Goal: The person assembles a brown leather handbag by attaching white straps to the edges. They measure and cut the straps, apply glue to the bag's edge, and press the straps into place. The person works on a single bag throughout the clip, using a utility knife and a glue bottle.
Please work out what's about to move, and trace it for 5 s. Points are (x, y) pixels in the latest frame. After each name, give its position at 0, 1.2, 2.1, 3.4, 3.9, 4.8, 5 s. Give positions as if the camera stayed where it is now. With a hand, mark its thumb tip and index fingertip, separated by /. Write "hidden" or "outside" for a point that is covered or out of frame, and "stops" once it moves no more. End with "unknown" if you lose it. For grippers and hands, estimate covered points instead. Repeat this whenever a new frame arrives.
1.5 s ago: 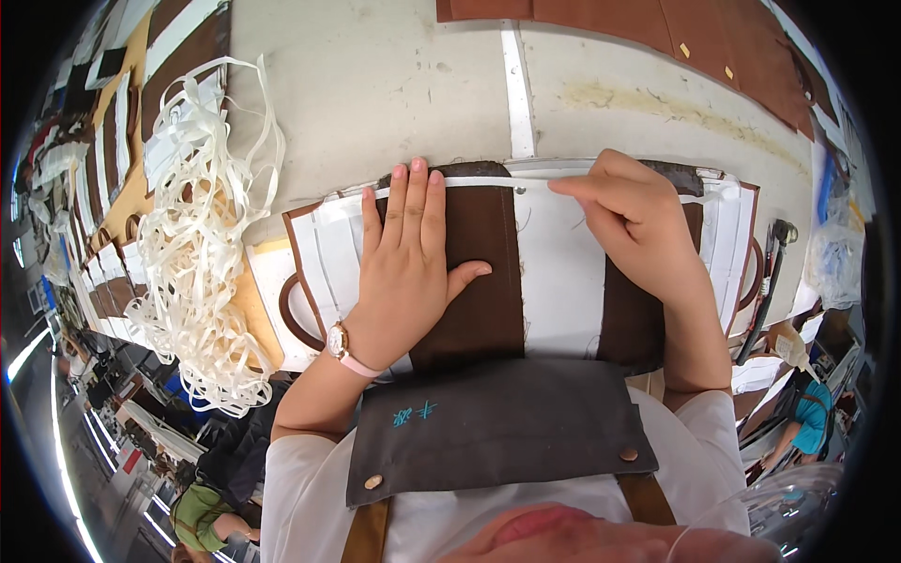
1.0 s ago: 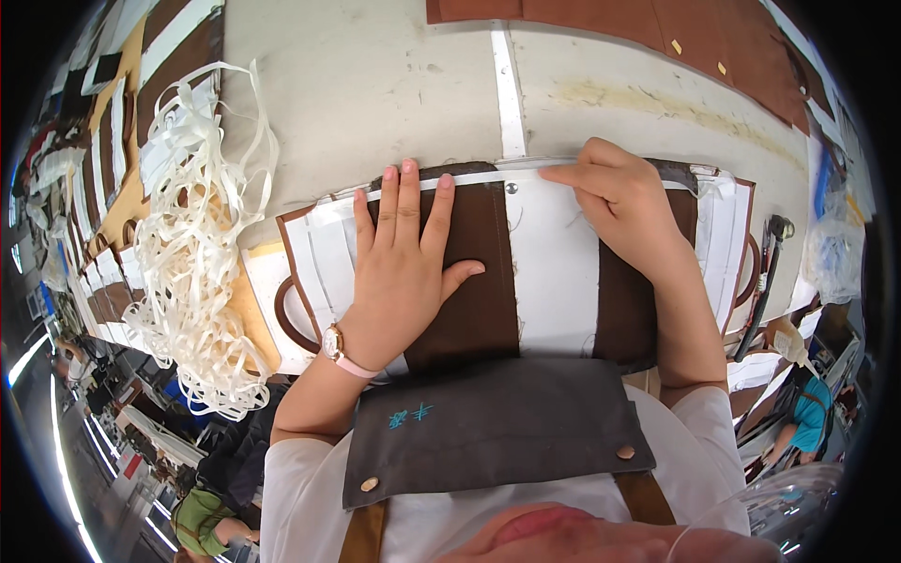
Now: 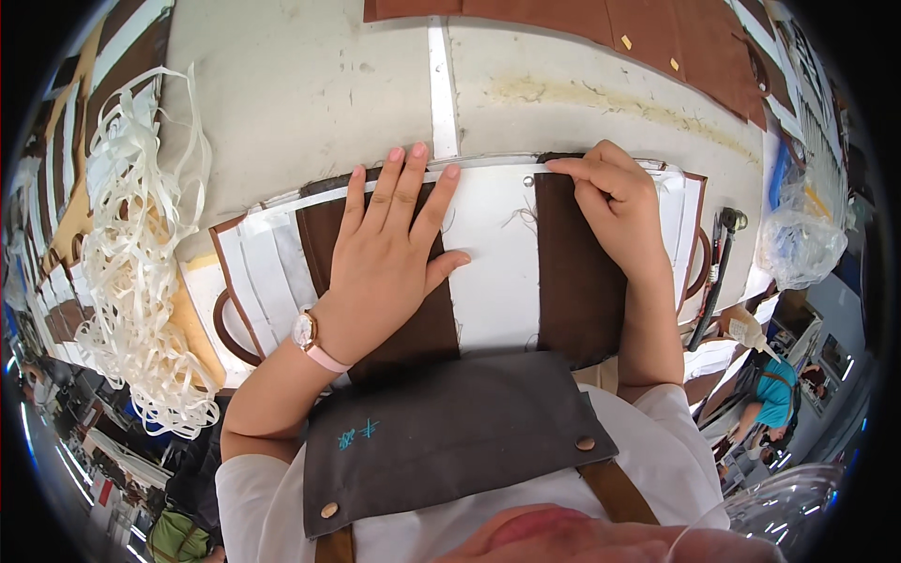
left hand: (458, 258)/(447, 166) (532, 249)/(547, 168) (583, 246)/(602, 167) (603, 217)/(629, 177) (597, 212)/(627, 178) (651, 163)/(658, 160) (652, 165)/(656, 162)
right hand: (580, 179)/(556, 166) (609, 168)/(622, 178) (651, 177)/(655, 183) (665, 180)/(672, 185) (668, 198)/(669, 180) (651, 208)/(656, 179) (652, 211)/(657, 180)

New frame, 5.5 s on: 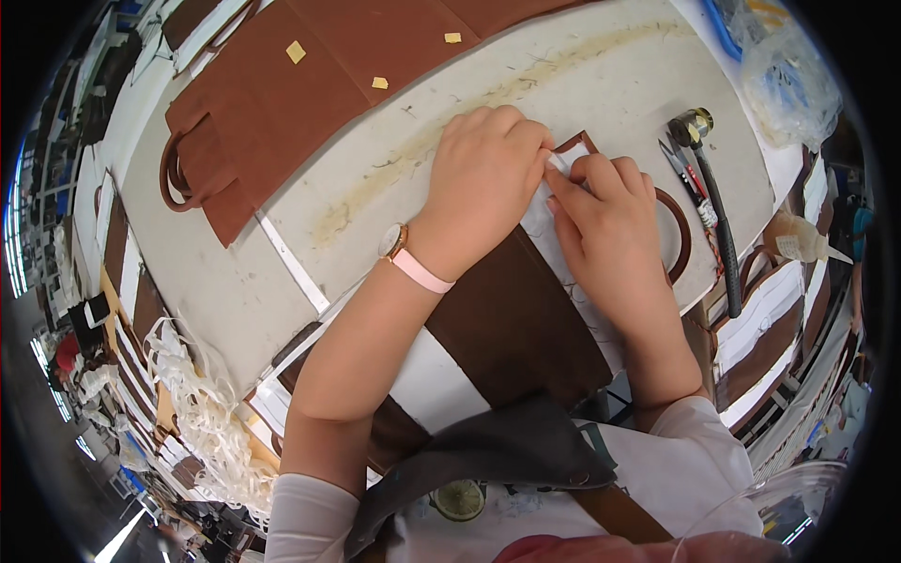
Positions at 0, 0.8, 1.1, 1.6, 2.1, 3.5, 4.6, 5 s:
brown leather bag panel with white and dark brown lining: (422, 349) (422, 350) (415, 361) (415, 361) (361, 404) (388, 386) (446, 322) (446, 310)
left hand: (537, 152)/(538, 147) (542, 150)/(541, 143) (466, 273)/(479, 243) (317, 411)/(287, 392) (327, 402)/(290, 380) (334, 398)/(291, 377) (286, 394)/(275, 376) (265, 384)/(266, 371)
right hand: (559, 207)/(550, 168) (560, 196)/(554, 162) (567, 173)/(559, 149) (514, 214)/(502, 182) (284, 361)/(261, 363) (271, 358)/(259, 360) (688, 239)/(685, 214) (720, 228)/(713, 208)

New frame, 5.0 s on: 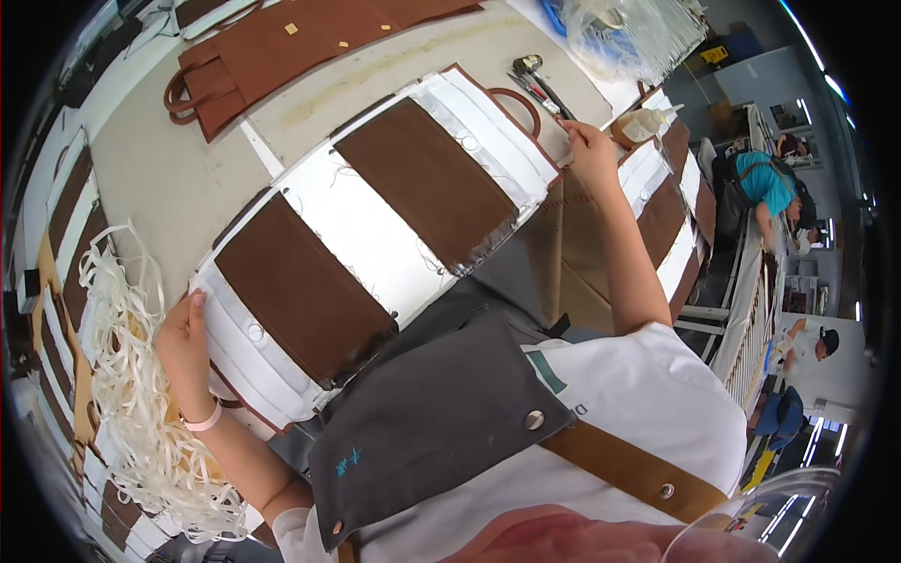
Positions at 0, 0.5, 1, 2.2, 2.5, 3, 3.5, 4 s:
red and black thread snips: (541, 97) (398, 126) (184, 235) (199, 272) stops
left hand: (196, 297)/(197, 297) (243, 308)/(216, 291) (250, 310)/(217, 289) (246, 312)/(217, 294) (237, 311)/(217, 300) (250, 310)/(217, 290) stops
right hand: (573, 132)/(565, 124) (577, 76)/(569, 72) (218, 239)/(195, 213) (234, 269)/(204, 265) (232, 271)/(206, 264) (231, 264)/(203, 260) (231, 265)/(206, 261) (226, 259)/(205, 256)

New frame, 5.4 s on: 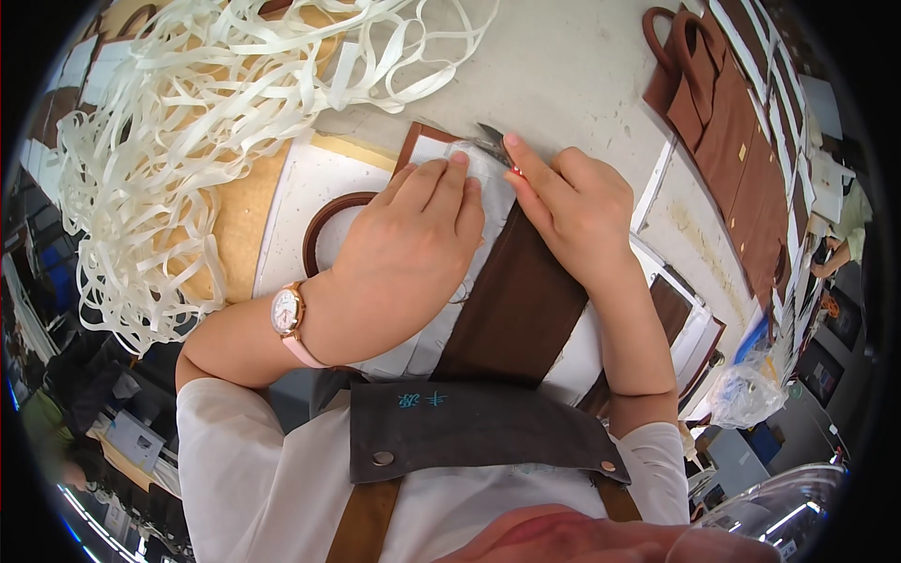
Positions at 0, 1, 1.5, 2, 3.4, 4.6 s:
red and black thread snips: (504, 155) (505, 161) (563, 142) (502, 298) stops
left hand: (456, 237)/(470, 184) (463, 230)/(470, 186) (454, 210)/(458, 178) (445, 144)/(451, 125) (444, 244)/(465, 178) (438, 199)/(451, 152)
right hand: (510, 184)/(508, 145) (509, 183)/(512, 149) (554, 164)/(564, 131) (519, 313)/(517, 283) (483, 161)/(489, 143) (497, 178)/(479, 146)

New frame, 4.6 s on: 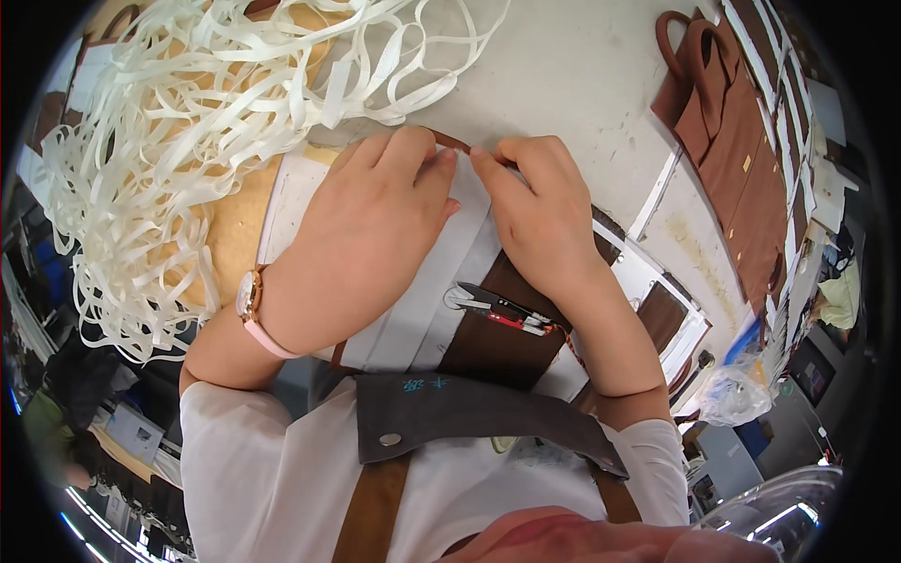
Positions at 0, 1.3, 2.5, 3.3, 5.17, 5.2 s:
left hand: (436, 210)/(450, 162) (450, 230)/(486, 167) (452, 214)/(473, 159) (467, 229)/(508, 176) (459, 240)/(515, 185) (459, 240)/(515, 189)
right hand: (496, 187)/(478, 155) (505, 168)/(512, 167) (546, 179)/(554, 157) (526, 181)/(527, 173) (544, 198)/(549, 182) (544, 197)/(550, 183)

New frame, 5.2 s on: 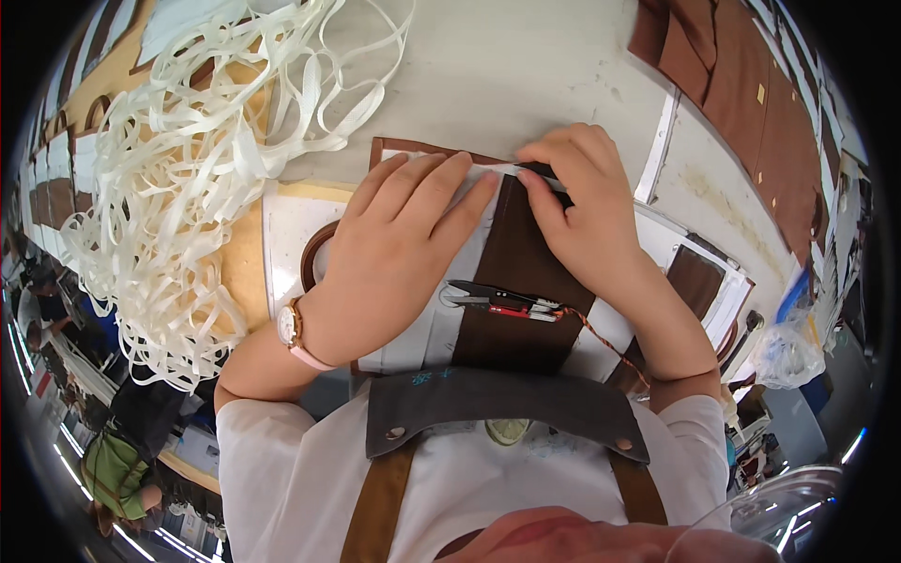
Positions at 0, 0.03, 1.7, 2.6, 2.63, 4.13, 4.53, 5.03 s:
brown leather bag panel with white and dark brown lining: (591, 303) (593, 304) (591, 274) (608, 293) (616, 292) stops
left hand: (450, 235)/(488, 170) (450, 235)/(490, 174) (521, 206)/(516, 147) (514, 234)/(507, 173) (510, 239)/(505, 176) (500, 242)/(536, 183) (506, 232)/(538, 183) (497, 234)/(533, 181)
right hand: (530, 175)/(528, 158) (530, 174)/(529, 159) (553, 150)/(553, 141) (564, 192)/(562, 174) (563, 197)/(561, 179) (590, 211)/(594, 191) (568, 190)/(560, 176) (566, 215)/(560, 197)

